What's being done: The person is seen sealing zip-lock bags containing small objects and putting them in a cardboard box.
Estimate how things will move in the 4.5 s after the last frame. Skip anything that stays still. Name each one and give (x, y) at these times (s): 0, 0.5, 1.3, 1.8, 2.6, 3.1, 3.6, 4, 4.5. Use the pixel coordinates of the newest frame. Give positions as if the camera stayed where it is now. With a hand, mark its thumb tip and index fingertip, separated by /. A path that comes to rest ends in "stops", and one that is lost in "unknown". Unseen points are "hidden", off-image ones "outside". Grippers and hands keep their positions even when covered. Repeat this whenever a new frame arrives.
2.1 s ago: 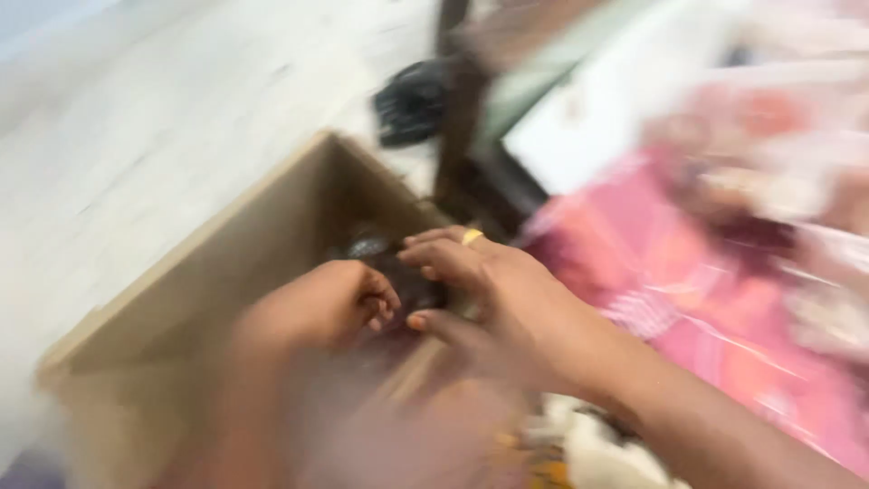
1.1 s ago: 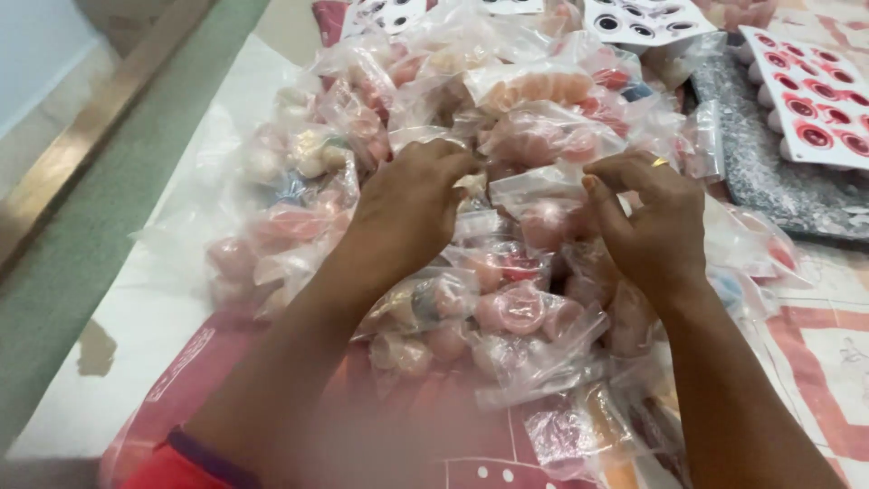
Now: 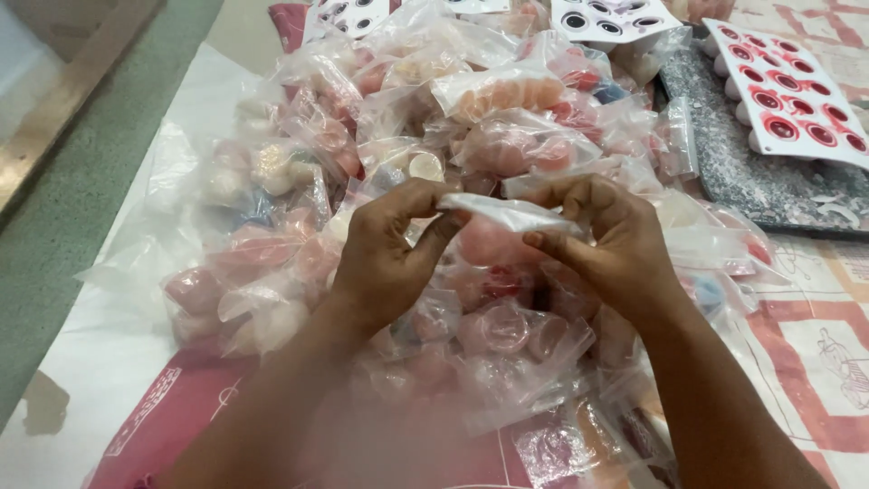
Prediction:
zip-lock bag of pink and white pieces: (500, 236) (492, 210) (489, 215) (494, 214) (495, 225) (498, 226) (501, 223) (500, 225) (499, 232)
left hand: (463, 223)/(465, 200) (440, 196)/(445, 197) (443, 197)/(438, 157) (447, 215)/(436, 153) (438, 197)/(432, 160) (438, 196)/(432, 167) (450, 207)/(454, 177) (454, 213)/(452, 162) (454, 206)/(451, 191)
right hand: (536, 239)/(566, 225) (576, 200)/(617, 134) (554, 216)/(566, 168) (557, 210)/(568, 160) (562, 204)/(575, 178) (570, 211)/(595, 168) (588, 207)/(594, 177) (563, 221)/(570, 173) (562, 206)/(565, 196)

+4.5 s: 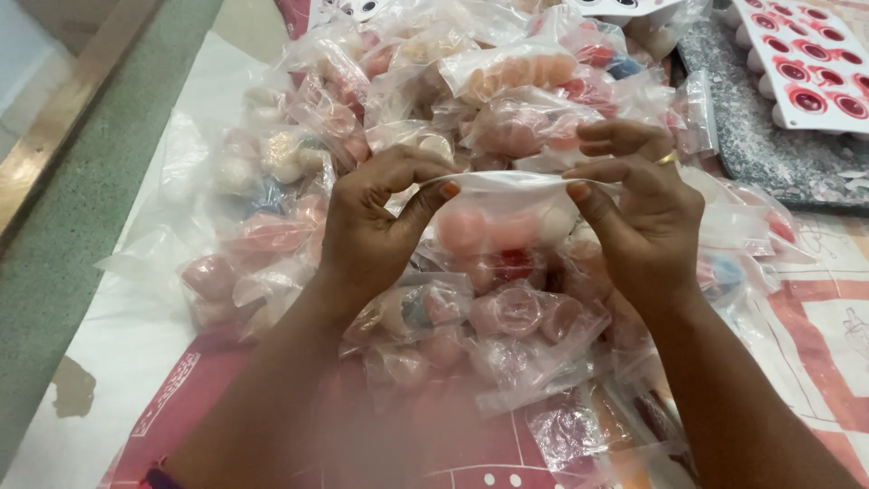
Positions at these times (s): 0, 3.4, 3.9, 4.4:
zip-lock bag of pink and white pieces: (502, 216) (474, 242) (471, 243) (482, 245)
right hand: (567, 188)/(571, 177) (502, 229)/(505, 217) (502, 233)/(506, 218) (508, 243)/(514, 207)

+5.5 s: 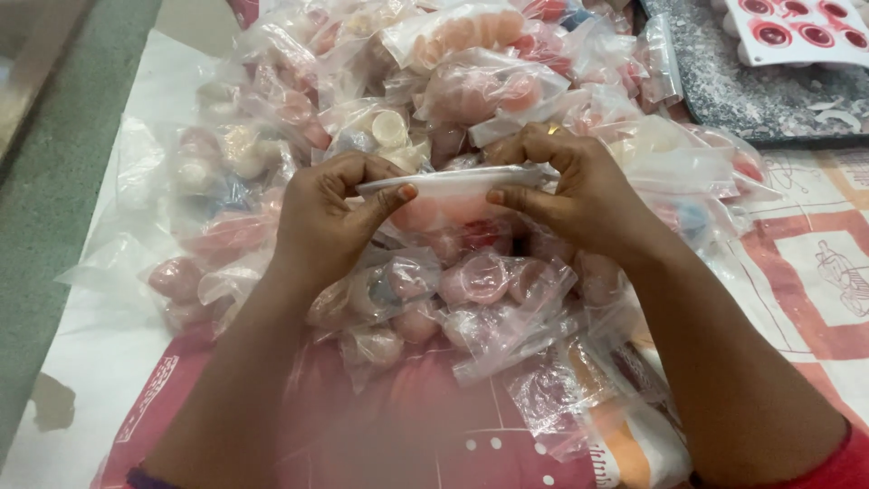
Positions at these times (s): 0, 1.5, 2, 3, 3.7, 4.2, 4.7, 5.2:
zip-lock bag of pink and white pieces: (452, 202) outside outside hidden hidden hidden hidden hidden
zip-lock bag of dusky pink pieces: (497, 280) (497, 280) (497, 280) (497, 280) (497, 280) (555, 255) (615, 230) (572, 203)
left hand: (409, 194)/(399, 192) outside outside outside (520, 319)/(522, 251) (636, 397)/(637, 277) (571, 253)/(555, 243) (520, 229)/(469, 149)
right hand: (490, 196)/(493, 175) outside outside outside (572, 205)/(572, 195) (575, 191)/(578, 184) (651, 160)/(611, 166) (607, 182)/(615, 124)

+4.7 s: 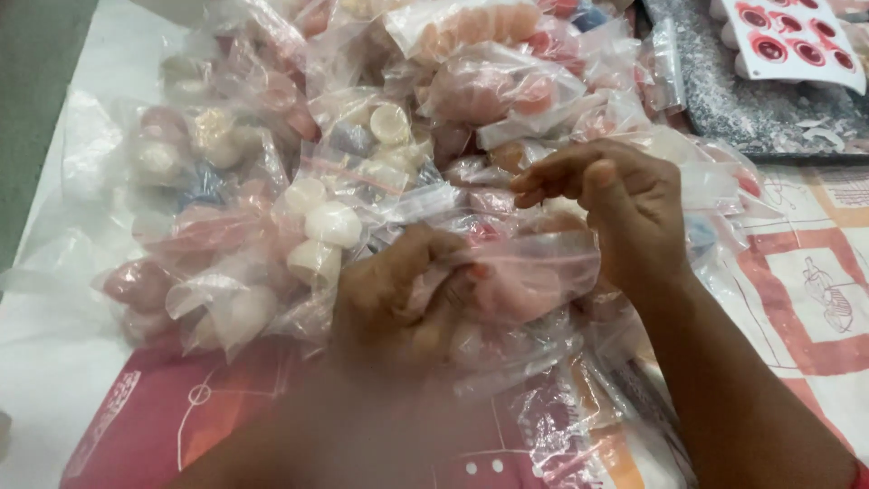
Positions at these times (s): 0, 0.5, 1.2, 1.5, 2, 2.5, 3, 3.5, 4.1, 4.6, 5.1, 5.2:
zip-lock bag of dusky pink pieces: (516, 276) (482, 230) (445, 245) (434, 233) (448, 271) (441, 262) (446, 268) (429, 227) (427, 175) (423, 168) (433, 168) (433, 170)
left hand: (490, 277)/(473, 264) (437, 247)/(384, 155) (387, 249)/(393, 210) (385, 243)/(377, 178) (393, 258)/(388, 249) (368, 233)/(378, 239) (418, 257)/(402, 255) (410, 196)/(406, 202) (413, 147)/(411, 140) (372, 126)/(393, 157) (464, 218)/(397, 115) (460, 223)/(393, 96)
right hand: (577, 182)/(540, 181) (534, 200)/(546, 137) (490, 231)/(488, 179) (477, 231)/(476, 165) (486, 237)/(490, 222) (499, 231)/(482, 223) (484, 253)/(483, 220) (437, 211)/(461, 142) (460, 151)/(463, 124) (462, 139)/(461, 149) (485, 131)/(479, 148) (488, 131)/(485, 145)

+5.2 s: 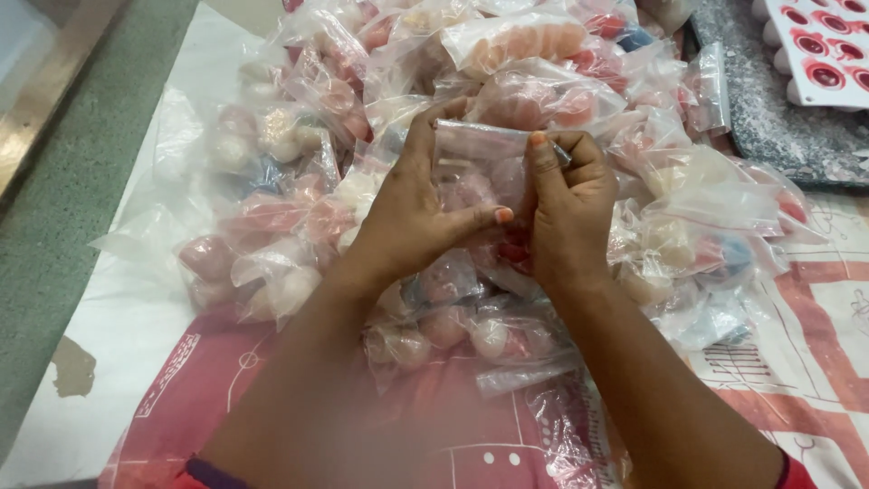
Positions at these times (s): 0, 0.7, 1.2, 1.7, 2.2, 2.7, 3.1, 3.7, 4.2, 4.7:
zip-lock bag of dusky pink pieces: (483, 174) (478, 183) (480, 186) (467, 180) (470, 177) (474, 163) (479, 161) (448, 158) (362, 196) outside
left hand: (511, 219)/(457, 103) (462, 152)/(425, 92) (455, 144)/(454, 132) (449, 136)/(445, 152) (468, 149)/(445, 109) (437, 122)/(442, 128) (436, 120)/(460, 131) (414, 116)/(423, 113) (290, 152)/(312, 155) outside
right hand: (541, 137)/(537, 150) (497, 154)/(506, 122) (531, 139)/(519, 140) (498, 153)/(511, 128) (524, 127)/(527, 122) (526, 127)/(528, 142) (530, 121)/(532, 124) (478, 152)/(482, 130) (410, 215)/(402, 172) outside

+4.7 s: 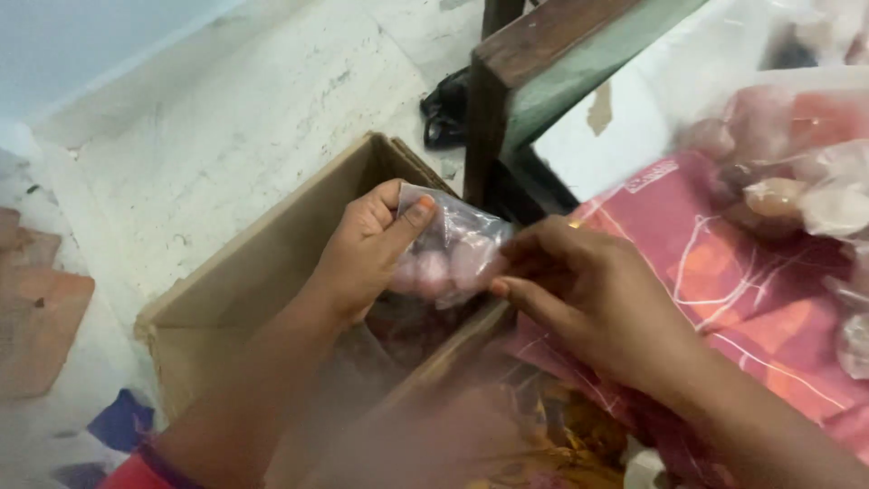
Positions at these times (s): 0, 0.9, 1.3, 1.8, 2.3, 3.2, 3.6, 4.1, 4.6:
zip-lock bag of dusky pink pieces: (445, 249) (407, 331) hidden hidden hidden hidden hidden hidden hidden
left hand: (431, 201)/(443, 213) (409, 329)/(408, 322) (415, 296)/(411, 282) (783, 313)/(814, 252) outside outside outside outside outside
right hand: (509, 289)/(508, 258) (414, 313)/(420, 296) (424, 304)/(412, 290) (780, 327)/(794, 274) outside outside outside outside outside

